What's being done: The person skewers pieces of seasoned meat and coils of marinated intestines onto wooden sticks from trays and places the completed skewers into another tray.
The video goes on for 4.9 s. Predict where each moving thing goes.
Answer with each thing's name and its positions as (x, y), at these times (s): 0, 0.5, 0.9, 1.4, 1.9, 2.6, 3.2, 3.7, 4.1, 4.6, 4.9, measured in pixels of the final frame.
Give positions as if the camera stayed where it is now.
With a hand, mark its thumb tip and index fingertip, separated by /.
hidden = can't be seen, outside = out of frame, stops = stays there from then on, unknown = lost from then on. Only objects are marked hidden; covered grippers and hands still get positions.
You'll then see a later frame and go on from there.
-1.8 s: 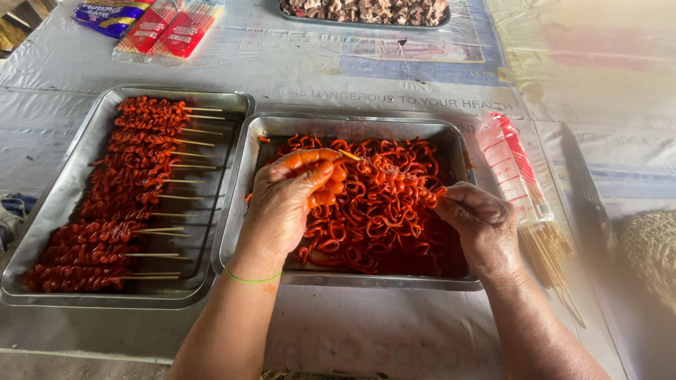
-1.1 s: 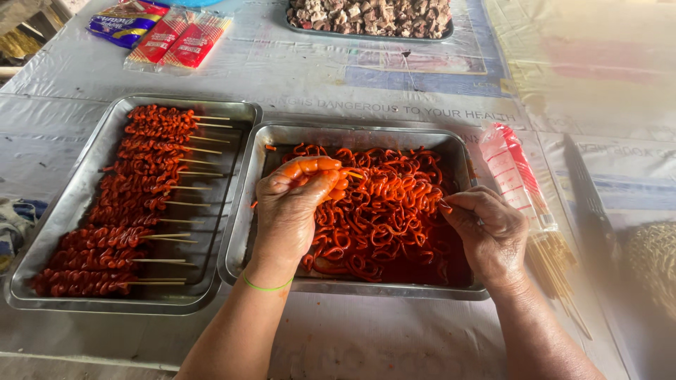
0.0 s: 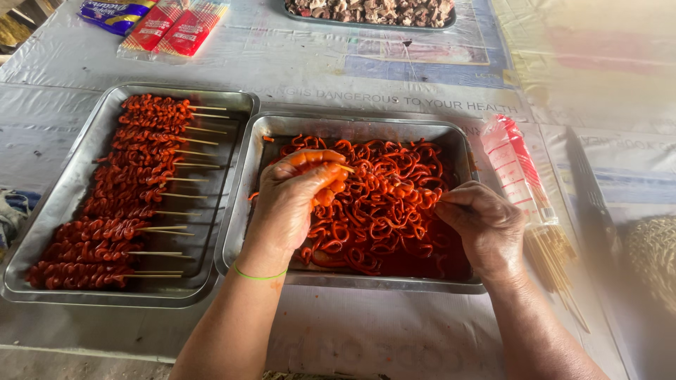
left hand: (328, 165)/(334, 159) (324, 163)/(328, 152) (327, 167)/(328, 153) (342, 176)/(348, 160) (324, 163)/(329, 155) (326, 162)/(328, 153) (335, 168)/(337, 159) (341, 181)/(343, 169) (318, 163)/(325, 154) (319, 167)/(325, 155) (335, 168)/(335, 153)
right hand: (437, 208)/(442, 202) (438, 207)/(446, 202) (427, 212)/(435, 209) (424, 213)/(426, 207) (442, 206)/(442, 198) (439, 210)/(442, 201) (425, 216)/(427, 208) (437, 210)/(431, 203) (438, 208)/(446, 200) (442, 209)/(448, 204) (443, 211)/(444, 203)

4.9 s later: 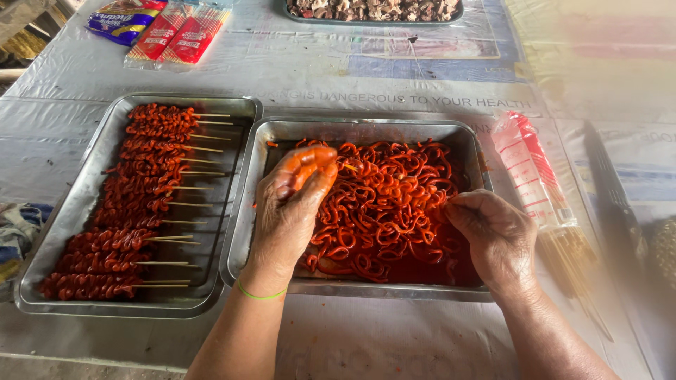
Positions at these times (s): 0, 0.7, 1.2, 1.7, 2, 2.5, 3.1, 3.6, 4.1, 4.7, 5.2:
wooden skewer with coiled red intestines: (400, 190) (400, 195) (394, 195) (388, 194) (381, 195) (386, 189) (402, 192) (401, 192) (387, 193) (378, 191) (386, 201)
left hand: (334, 171)/(334, 155) (332, 177)/(328, 163) (324, 175)/(327, 162) (335, 181)/(334, 164) (328, 175)/(331, 161) (343, 181)/(343, 166) (323, 169)/(326, 159) (324, 169)/(324, 158) (327, 171)/(317, 150) (334, 175)/(327, 146) (351, 193)/(357, 180)
right hand: (451, 211)/(452, 203) (452, 212)/(451, 205) (447, 215)/(442, 208) (438, 215)/(435, 215) (429, 225)/(425, 221) (432, 218)/(429, 214) (452, 207)/(458, 199) (455, 206)/(463, 198) (439, 214)/(444, 209) (427, 219)/(433, 216) (427, 224)/(428, 219)

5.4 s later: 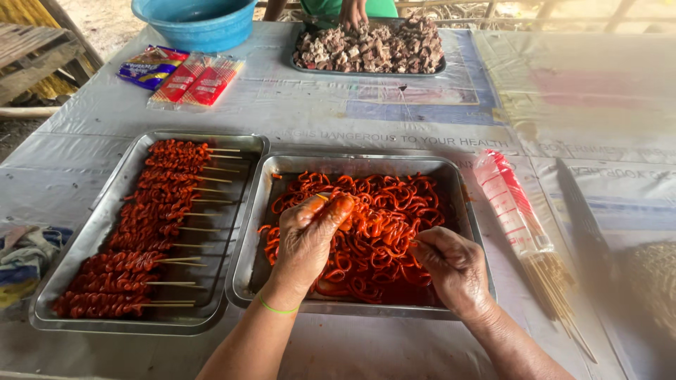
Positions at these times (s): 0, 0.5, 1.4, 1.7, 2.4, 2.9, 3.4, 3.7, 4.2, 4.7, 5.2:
wooden skewer with coiled red intestines: (378, 225) (410, 182) (512, 142) (523, 136) (522, 144) (522, 142) (531, 140) (538, 140) (542, 140) (510, 132) (435, 163)
long red marinated intestine strand: hidden hidden (356, 204) (359, 180) (304, 146) hidden hidden hidden hidden hidden hidden
red marinated intestine strand: hidden hidden hidden hidden hidden hidden (387, 247) (386, 247) (378, 227) (347, 187) (326, 194)
left hand: (347, 201)/(343, 214) (344, 212)/(345, 188) (351, 207)/(356, 200) (350, 155)/(353, 141) (285, 116)/(285, 105) (327, 228)/(316, 227) (392, 251)/(390, 234) (384, 249)/(377, 251) (379, 238)/(381, 229) (346, 172)/(357, 164) (325, 172)/(328, 171)
right hand: (415, 248)/(418, 244) (441, 224)/(441, 230) (509, 186)/(503, 194) (520, 187)/(513, 196) (520, 185)/(520, 194) (521, 185)/(520, 192) (528, 184)/(526, 193) (533, 193)/(530, 200) (538, 193)/(531, 202) (517, 191)/(511, 202) (465, 208)/(460, 216)

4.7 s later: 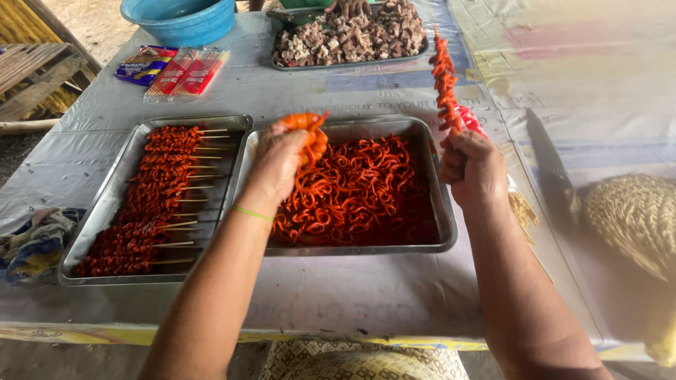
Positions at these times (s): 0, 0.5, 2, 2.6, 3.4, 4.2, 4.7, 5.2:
wooden skewer with coiled red intestines: (445, 83) (390, 121) (344, 164) (347, 166) (349, 162) (347, 162) (354, 157) (354, 166)
red marinated intestine strand: (313, 145) (302, 159) (301, 156) (307, 165) (304, 166) (304, 161) (313, 162) (306, 163)
left hand: (309, 131)/(319, 125) (299, 139)/(302, 139) (295, 146)/(295, 138) (307, 151)/(305, 145) (298, 149)/(301, 142) (297, 149)/(297, 140) (306, 155)/(310, 147) (299, 150)/(301, 141)
right hand: (457, 135)/(454, 145) (418, 157)/(415, 164) (389, 186)/(389, 191) (387, 188)/(387, 190) (397, 179)/(397, 177) (391, 179)/(392, 182) (396, 178)/(396, 177) (395, 180)/(399, 175)

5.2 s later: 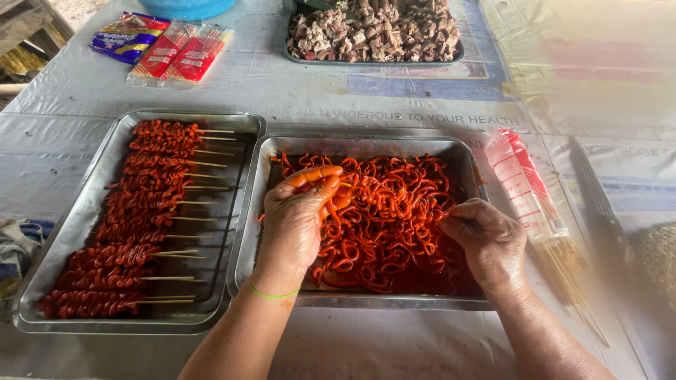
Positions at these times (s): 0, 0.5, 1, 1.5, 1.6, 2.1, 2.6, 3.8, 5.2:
red marinated intestine strand: (338, 198) (340, 192) (347, 187) (344, 193) (345, 190) (342, 194) (346, 196) (344, 193) (344, 189)
right hand: (442, 221)/(448, 215) (438, 222)/(444, 216) (433, 221)/(431, 219) (451, 216)/(452, 209) (452, 216)/(455, 209) (450, 218)/(454, 210) (434, 223)/(435, 215) (447, 219)/(450, 212) (443, 215)/(441, 213)

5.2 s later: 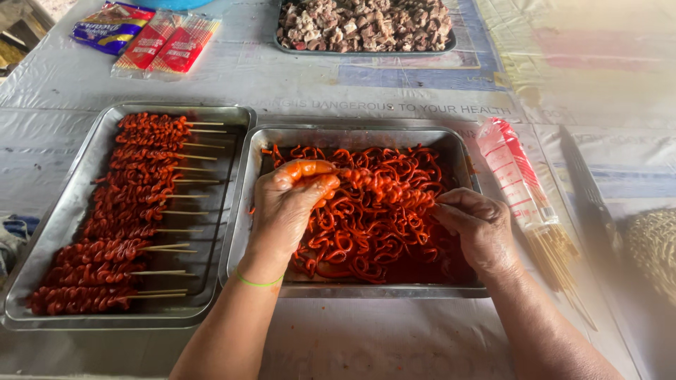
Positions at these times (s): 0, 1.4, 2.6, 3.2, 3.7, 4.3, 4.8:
wooden skewer with coiled red intestines: (384, 188) (377, 189) (372, 188) (302, 188) (124, 236) (126, 222) hidden
left hand: (330, 177)/(332, 166) (327, 179)/(324, 163) (324, 190)/(332, 198) (157, 269)/(140, 248) outside (15, 296)/(1, 290) unknown
right hand: (437, 207)/(435, 205) (432, 213)/(433, 209) (426, 220)/(426, 218) (360, 222)/(355, 211) (188, 230)/(181, 225) (189, 224)/(174, 219) (342, 172)/(342, 164)

